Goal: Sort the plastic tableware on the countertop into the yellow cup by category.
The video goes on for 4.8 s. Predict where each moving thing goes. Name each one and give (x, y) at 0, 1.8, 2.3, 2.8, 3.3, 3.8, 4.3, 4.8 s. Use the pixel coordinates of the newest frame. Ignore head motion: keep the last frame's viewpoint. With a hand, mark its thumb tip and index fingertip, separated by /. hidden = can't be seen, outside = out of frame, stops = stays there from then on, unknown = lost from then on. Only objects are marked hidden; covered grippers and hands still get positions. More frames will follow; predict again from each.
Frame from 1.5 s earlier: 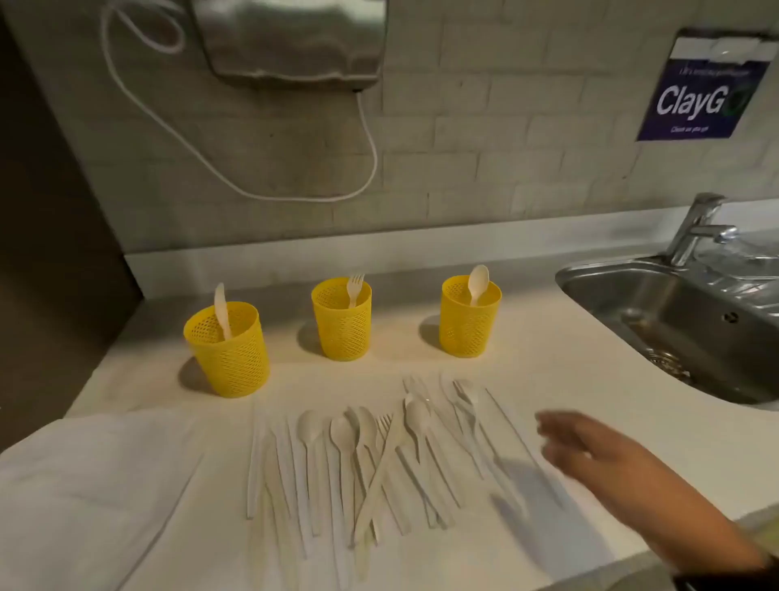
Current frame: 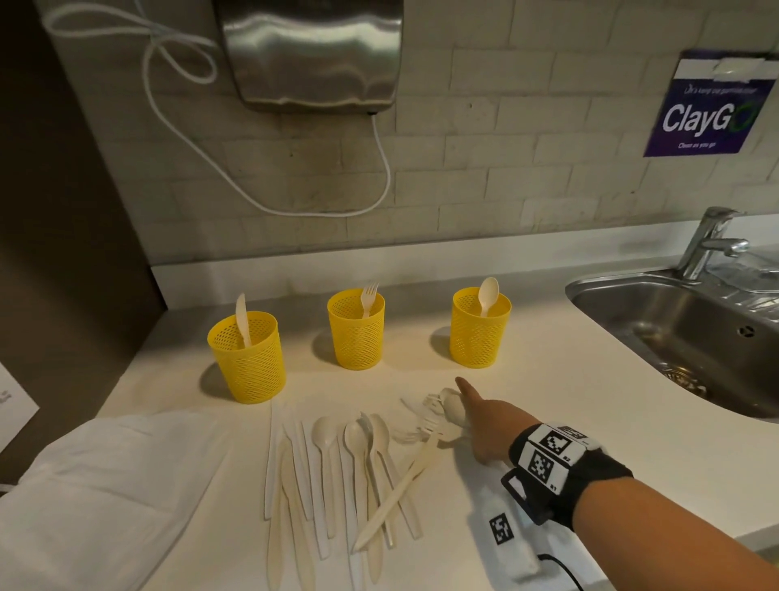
bunch of mixed plastic cutlery: hidden hidden hidden (466, 374) (472, 372) (464, 374) (419, 394) (437, 390)
white plastic fork: hidden hidden hidden (335, 251) (356, 302) (388, 306) stops
white plastic knife: hidden hidden hidden (458, 357) (465, 356) (455, 353) (367, 366) (219, 297)

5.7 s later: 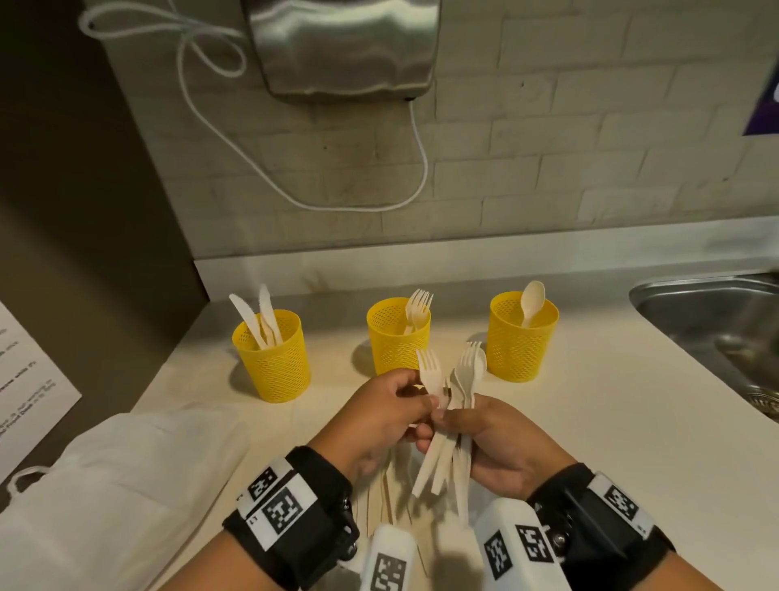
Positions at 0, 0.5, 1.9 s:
cream plastic fork: (435, 396) (424, 393) (392, 307)
left hand: (435, 399)/(441, 390) (446, 389)/(452, 380) (448, 358)/(457, 348)
right hand: (427, 419)/(408, 399) (431, 419)/(408, 394) (436, 397)/(425, 377)

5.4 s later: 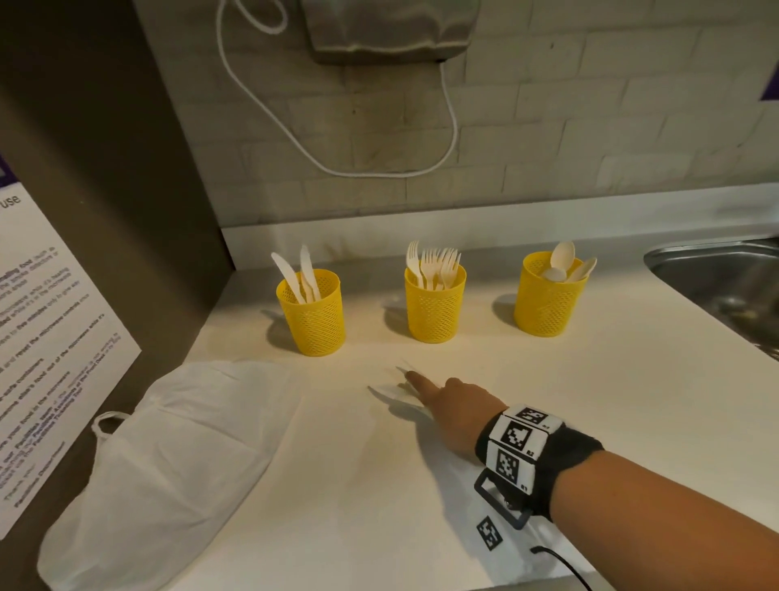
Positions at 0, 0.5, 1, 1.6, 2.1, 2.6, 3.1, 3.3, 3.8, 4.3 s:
bunch of plastic knives and spoons: hidden hidden hidden (492, 322) (463, 356) (499, 335) (489, 343) (482, 348) (470, 358) (468, 360)
white plastic knife: hidden hidden hidden hidden (434, 333) (291, 234) (321, 265) stops
bunch of plastic knives: hidden hidden hidden hidden hidden hidden hidden hidden (444, 337) (423, 343)

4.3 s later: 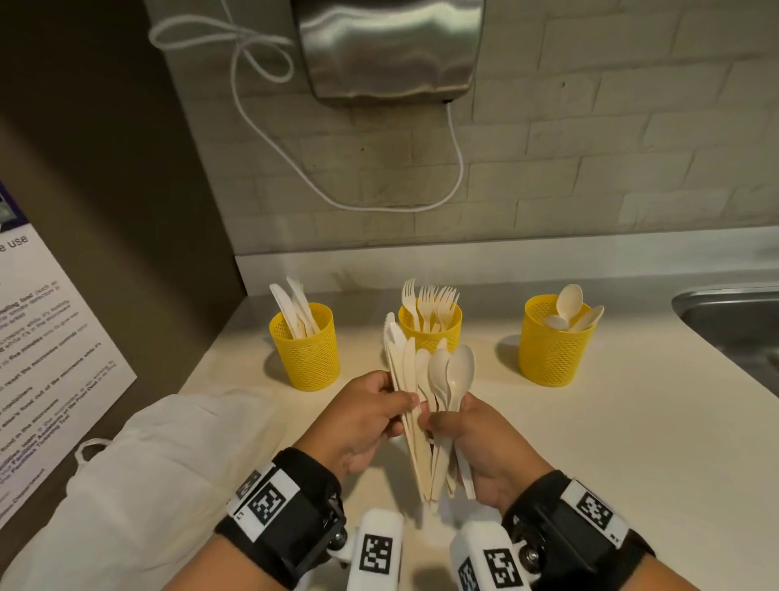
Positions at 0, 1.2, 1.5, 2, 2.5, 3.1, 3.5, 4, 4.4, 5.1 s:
bunch of plastic knives and spoons: (448, 414) (469, 400) (474, 403) (489, 406) hidden hidden hidden hidden hidden hidden
bunch of plastic knives: (405, 390) (306, 309) stops
bunch of plastic spoons: hidden hidden hidden hidden (492, 389) (543, 234) (560, 302) stops
cream plastic fork: hidden hidden hidden hidden (532, 414) (634, 413) (639, 414) (500, 367) (298, 267) hidden
cream plastic knife: hidden hidden hidden hidden (542, 441) (643, 430) (651, 425) (524, 380) (424, 263) hidden
left hand: (414, 396)/(416, 389) (383, 330)/(377, 316) (456, 372)/(455, 372) (496, 391)/(496, 386) (512, 371)/(513, 369) (545, 227)/(544, 220) (581, 294)/(536, 252) (479, 328)/(483, 309) (273, 237)/(268, 218) unknown
right hand: (417, 420)/(400, 392) (444, 401)/(428, 396) (445, 407)/(433, 390) (465, 416)/(473, 393) (516, 396)/(497, 386) (646, 377)/(632, 377) (645, 379)/(631, 371) (508, 352)/(489, 359) (406, 265)/(402, 252) unknown

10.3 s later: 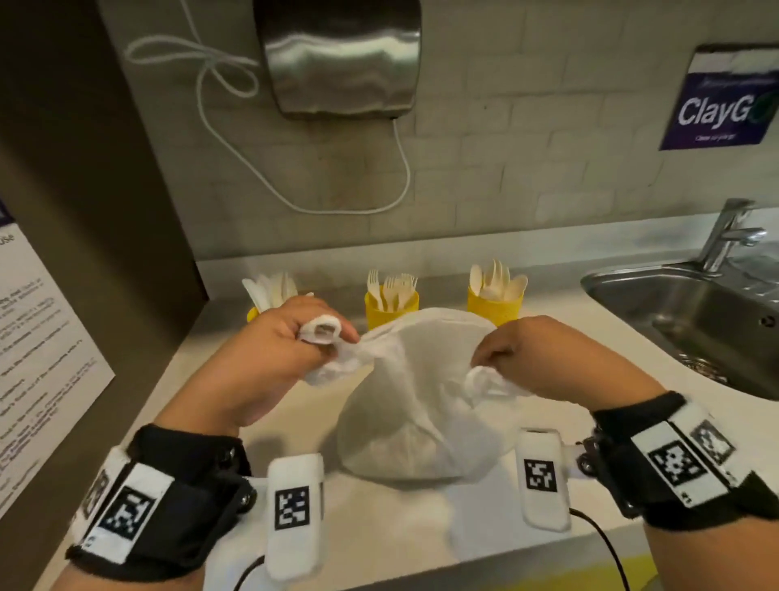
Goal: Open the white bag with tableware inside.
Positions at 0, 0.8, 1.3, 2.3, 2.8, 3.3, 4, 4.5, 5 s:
left hand: (341, 354)/(360, 339) (332, 374)/(334, 353) (398, 519)/(393, 471) (347, 463)/(346, 436) (313, 442)/(342, 437) (313, 450)/(315, 440) (327, 426)/(317, 422) (321, 474)/(304, 413) (357, 426)/(349, 428)
right hand: (491, 356)/(467, 364) (499, 400)/(515, 433) (547, 412)/(523, 357) (529, 407)/(520, 399) (542, 404)/(533, 413) (561, 419)/(549, 401) (527, 389)/(490, 403) (517, 439)/(512, 390) (491, 440)/(494, 424)

